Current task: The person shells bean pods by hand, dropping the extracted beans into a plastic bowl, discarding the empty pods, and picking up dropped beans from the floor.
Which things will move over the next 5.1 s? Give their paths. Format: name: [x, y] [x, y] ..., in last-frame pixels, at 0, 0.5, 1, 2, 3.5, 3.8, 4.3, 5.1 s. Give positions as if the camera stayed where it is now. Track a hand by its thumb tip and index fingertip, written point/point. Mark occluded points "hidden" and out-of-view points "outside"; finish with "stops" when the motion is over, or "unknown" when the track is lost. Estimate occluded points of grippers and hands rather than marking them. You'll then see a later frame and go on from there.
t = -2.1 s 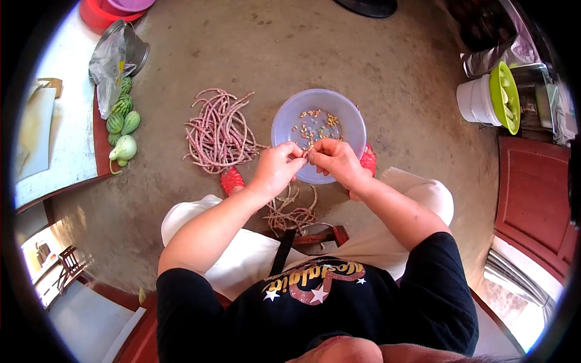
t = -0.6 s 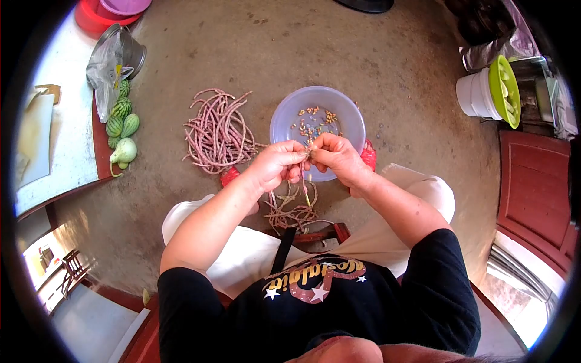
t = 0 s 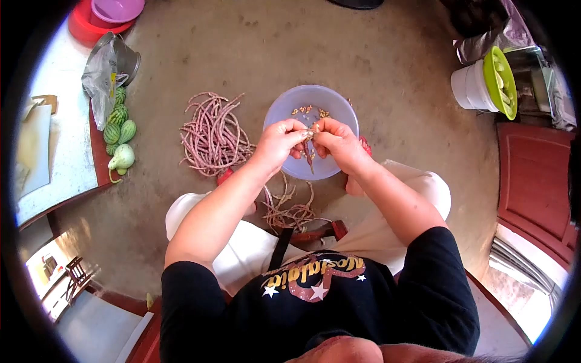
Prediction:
left hand: [306, 132]/[307, 134] [303, 128]/[307, 130] [287, 123]/[292, 127] [302, 137]/[303, 141] [303, 150]/[300, 145] [305, 149]/[304, 147] [302, 142]/[305, 142] [296, 150]/[295, 149]
right hand: [315, 136]/[316, 137] [322, 133]/[320, 133] [332, 137]/[331, 139] [313, 139]/[312, 143] [308, 145]/[306, 149] [309, 143]/[306, 147] [312, 141]/[312, 145] [314, 152]/[314, 153]

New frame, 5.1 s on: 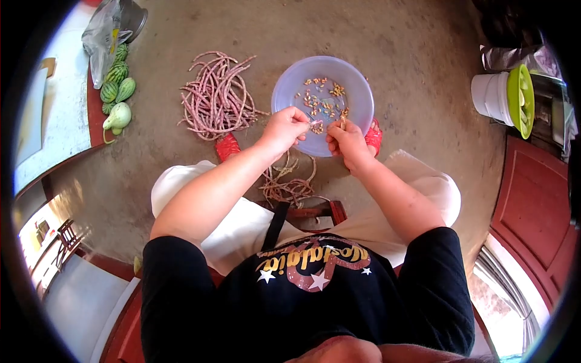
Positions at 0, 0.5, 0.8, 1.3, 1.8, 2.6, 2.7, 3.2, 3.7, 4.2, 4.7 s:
pink bean pod: [327, 123] [291, 167] hidden hidden hidden hidden hidden hidden hidden hidden hidden
left hand: [309, 124]/[308, 123] [270, 175]/[271, 167] [267, 122]/[267, 121] [267, 103]/[267, 100] [259, 99]/[259, 97] [304, 131]/[305, 120] [295, 147]/[297, 138] [292, 147]/[293, 142] [308, 143]/[306, 141] [296, 149]/[294, 146] [299, 143]/[298, 141]
right hand: [328, 129]/[327, 130] [315, 177]/[317, 169] [303, 171]/[302, 165] [304, 170]/[303, 160] [307, 169]/[309, 163] [423, 94]/[420, 94] [422, 99]/[420, 100] [425, 85]/[425, 84] [424, 82]/[425, 84] [418, 81]/[418, 80] [415, 81]/[415, 79]

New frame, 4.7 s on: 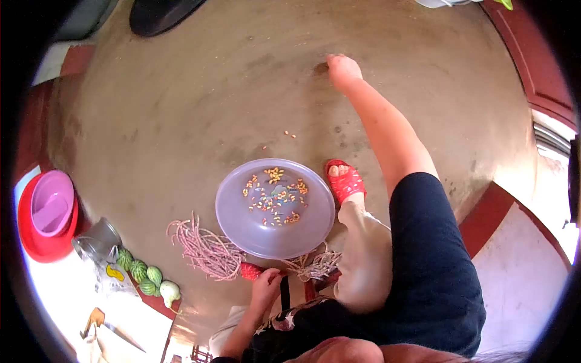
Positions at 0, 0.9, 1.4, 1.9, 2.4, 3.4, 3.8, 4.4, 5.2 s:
translucent purple plastic bowl: [275, 208] [275, 208] [272, 230] [268, 228] [273, 229] [275, 206] stops
small shelled beans: [290, 134] [278, 134] [262, 138] hidden hidden hidden hidden hidden hidden
left hand: [279, 277]/[278, 271] [254, 265]/[250, 258] [247, 252]/[245, 245] [245, 258]/[243, 251] [246, 257]/[244, 250] [196, 181]/[194, 183] [214, 143]/[197, 138] [213, 142]/[196, 139] [208, 147]/[197, 139]
right hand: [333, 67]/[331, 63] [286, 140]/[282, 137] [263, 150]/[262, 145] [289, 138]/[285, 133] [268, 149]/[261, 144] [297, 41]/[297, 45] [293, 5]/[300, 5] [152, 64]/[156, 61] [151, 133]/[150, 133]

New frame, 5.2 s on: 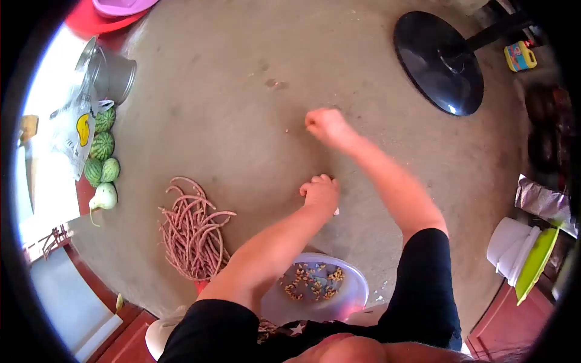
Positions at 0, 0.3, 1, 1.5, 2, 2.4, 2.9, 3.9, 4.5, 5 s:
pink bean pod: hidden hidden hidden [162, 214] [163, 324] outside outside outside outside outside
left hand: [326, 205]/[326, 185] [327, 203]/[324, 187] [228, 259]/[228, 254] [174, 219]/[174, 216] [169, 334]/[166, 324] outside outside outside outside outside
right hand: [312, 127]/[311, 124] [290, 132]/[288, 129] [303, 319]/[298, 313] outside outside outside outside outside outside outside

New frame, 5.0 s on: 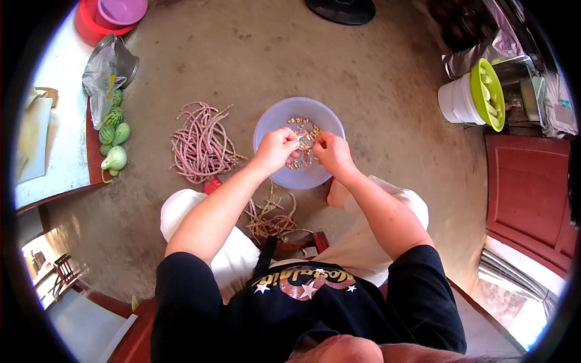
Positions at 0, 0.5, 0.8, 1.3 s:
right hand: [315, 146]/[318, 148] [323, 147]/[325, 148] [304, 148]/[306, 153] [304, 153]/[306, 155]

